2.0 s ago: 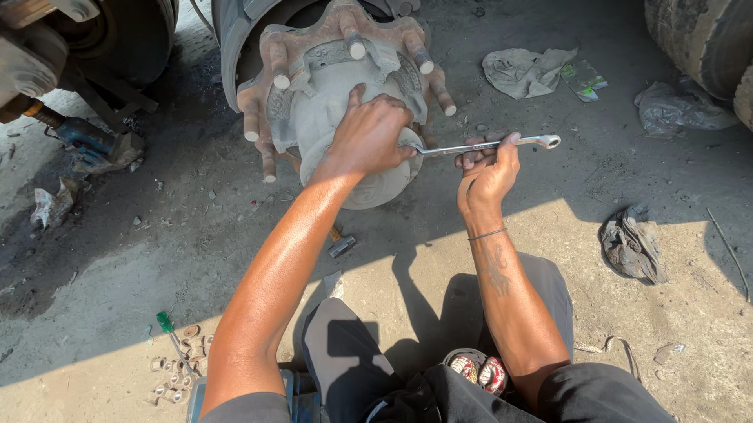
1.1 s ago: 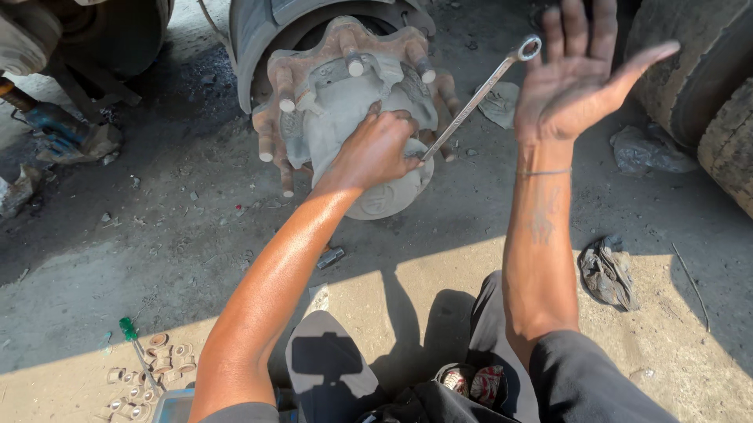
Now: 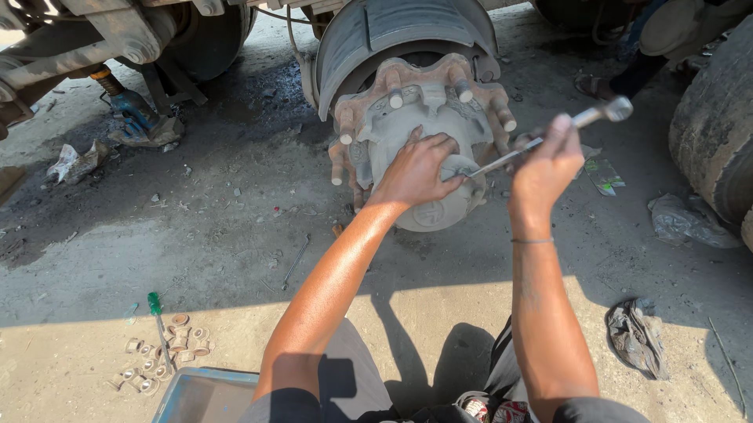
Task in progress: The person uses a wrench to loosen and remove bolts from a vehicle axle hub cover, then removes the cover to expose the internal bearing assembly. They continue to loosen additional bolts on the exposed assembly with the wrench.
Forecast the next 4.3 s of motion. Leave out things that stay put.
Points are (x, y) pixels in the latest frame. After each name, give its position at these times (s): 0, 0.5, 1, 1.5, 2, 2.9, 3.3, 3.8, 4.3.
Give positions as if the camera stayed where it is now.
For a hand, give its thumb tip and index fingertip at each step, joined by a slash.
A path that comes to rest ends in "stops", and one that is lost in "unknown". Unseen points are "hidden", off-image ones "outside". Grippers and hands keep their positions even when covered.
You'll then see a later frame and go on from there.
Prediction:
silver ring wrench: (535, 142) (420, 118) (542, 157) (513, 192) (482, 109) (509, 191) (498, 250) (465, 367) (465, 367)
handful of hex bolts: hidden hidden hidden hidden hidden hidden hidden (349, 204) (363, 207)
left hand: (462, 180)/(455, 148) (462, 185)/(459, 155) (460, 182)/(452, 156) (458, 181)/(449, 152) (452, 178)/(448, 153) (455, 175)/(454, 142) (386, 183)/(373, 160) (354, 220)/(342, 215) (363, 203)/(366, 215)
right hand: (565, 118)/(536, 135) (439, 119)/(449, 125) (570, 145)/(536, 146) (555, 196)/(532, 188) (485, 115)/(478, 125) (564, 190)/(531, 190) (523, 233)/(506, 243) (472, 242)/(465, 257) (460, 211)/(446, 222)

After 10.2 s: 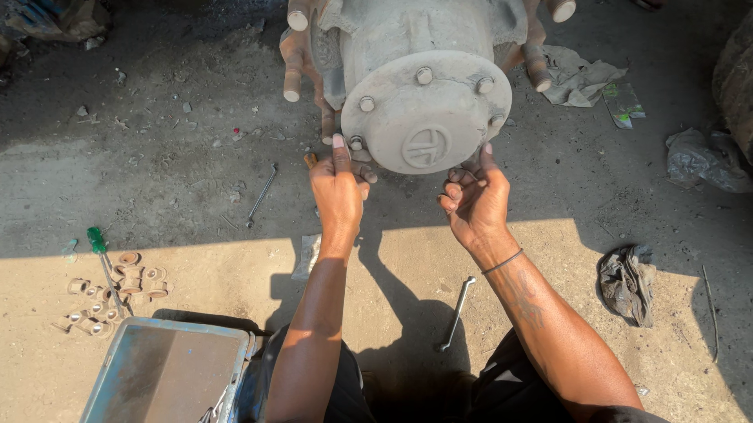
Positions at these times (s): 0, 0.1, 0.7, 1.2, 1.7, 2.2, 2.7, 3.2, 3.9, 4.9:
handful of hex bolts: (355, 145) (356, 144) (351, 154) (350, 150) (379, 200) (387, 196) (390, 189) (390, 187) (395, 191) (403, 193)
hex bolt: (480, 154) (473, 159) (466, 169) (460, 170) (439, 193) hidden hidden hidden hidden hidden
left hand: (341, 137)/(366, 165) (355, 140)/(355, 156) (338, 148)/(360, 161) (340, 150)/(362, 166) (375, 195)/(391, 205) (385, 169)/(391, 180) (382, 168)/(388, 180) (381, 169)/(389, 174) (384, 170)/(391, 182) (388, 168)/(403, 185)
right hand: (488, 153)/(466, 170) (484, 154)/(464, 169) (476, 159)/(449, 172) (464, 161)/(458, 168) (437, 195)/(436, 194) (444, 171)/(430, 177) (437, 170)/(434, 176) (439, 178)/(429, 185) stops

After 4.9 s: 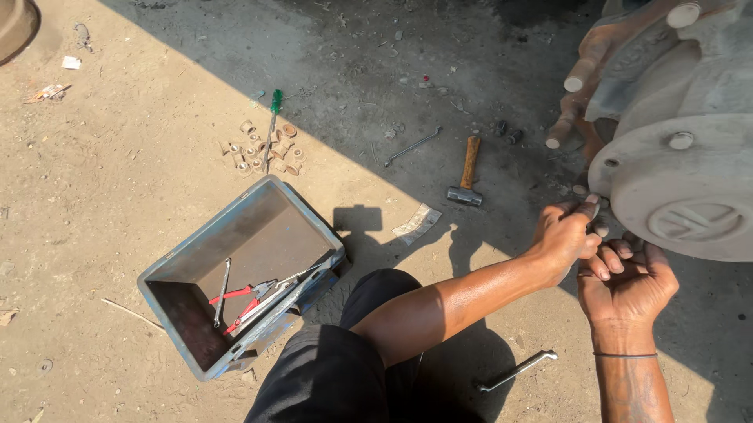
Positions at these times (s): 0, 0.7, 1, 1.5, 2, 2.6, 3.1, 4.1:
handful of hex bolts: (592, 230) (592, 226) (593, 227) (592, 226) (589, 228) (577, 224) (572, 223) (567, 225)
left hand: (595, 197)/(597, 222) (596, 198)/(597, 226) (602, 200)/(597, 224) (592, 200)/(596, 224) (590, 197)/(595, 225) (580, 192)/(586, 222) (578, 196)/(585, 214) (573, 191)/(585, 219)
right hand: (650, 239)/(635, 240) (658, 249)/(633, 252) (653, 245)/(632, 248) (648, 246)/(629, 246) (651, 243)/(628, 244) (646, 234)/(624, 236) stops

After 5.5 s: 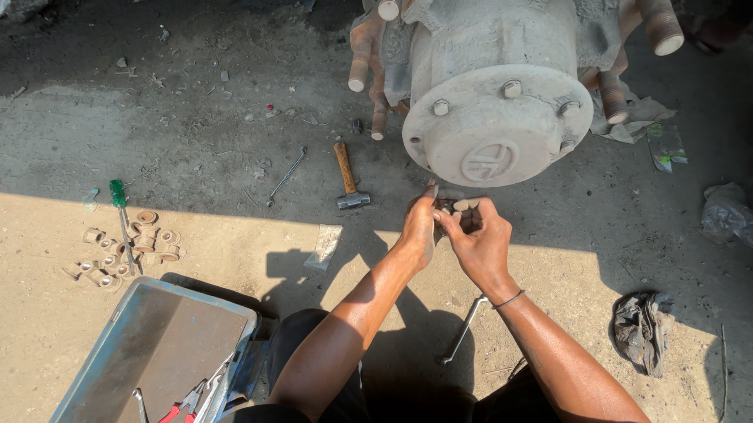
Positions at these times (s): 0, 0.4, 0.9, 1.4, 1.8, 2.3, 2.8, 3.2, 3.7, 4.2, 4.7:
hex bolt: (567, 146) (550, 146) (555, 138) (552, 143) (555, 143) (562, 143) stops
left hand: (431, 186)/(453, 194) (423, 187)/(444, 196) (455, 187)/(455, 198) (453, 188)/(461, 197) (457, 192)/(457, 203) (458, 192)/(457, 205) (457, 193)/(468, 200) (457, 193)/(466, 201) (457, 193)/(466, 201) (456, 190)/(463, 200) (459, 193)/(470, 201)
right hand: (441, 214)/(459, 218) (550, 159)/(565, 153) (551, 154)/(557, 143) (549, 153)/(564, 142) (553, 154)/(567, 142) (561, 150)/(565, 140) (559, 154)/(568, 142) (561, 149)/(573, 142) (561, 153)/(566, 145) (561, 154)/(578, 145) (563, 152)/(570, 146)

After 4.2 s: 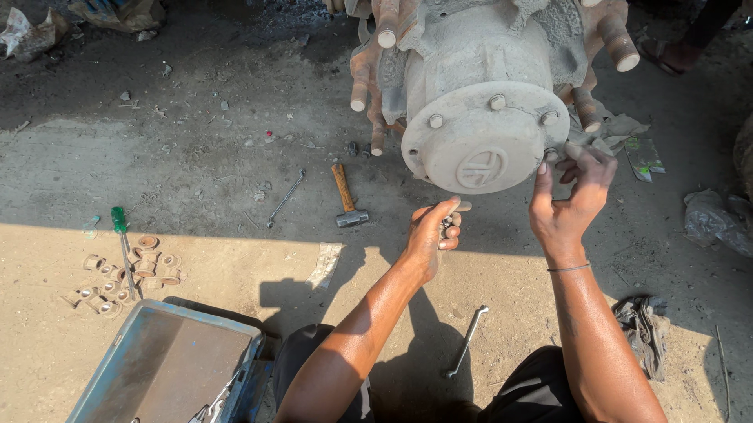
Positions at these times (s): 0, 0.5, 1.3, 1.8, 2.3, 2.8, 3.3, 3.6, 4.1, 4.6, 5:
hex bolt: (551, 155) (552, 157) (549, 156) (547, 156) (544, 154) (542, 157) (546, 156) (471, 201) hidden hidden hidden
left hand: (455, 201)/(461, 211) (458, 204)/(468, 212) (457, 200)/(464, 211) (458, 203)/(468, 210) (462, 205)/(472, 215) (460, 205)/(471, 214) (458, 205)/(469, 213) (441, 193)/(456, 211) (456, 189)/(466, 209) (461, 181)/(467, 205) (458, 178)/(471, 205)
right hand: (550, 166)/(565, 156) (552, 163)/(558, 158) (547, 168)/(557, 154) (544, 166)/(553, 157) (541, 161)/(549, 155) (541, 166)/(544, 158) (544, 166)/(552, 160) (481, 212)/(493, 195) (543, 114)/(562, 125) (532, 107)/(538, 131) (539, 99)/(543, 133)

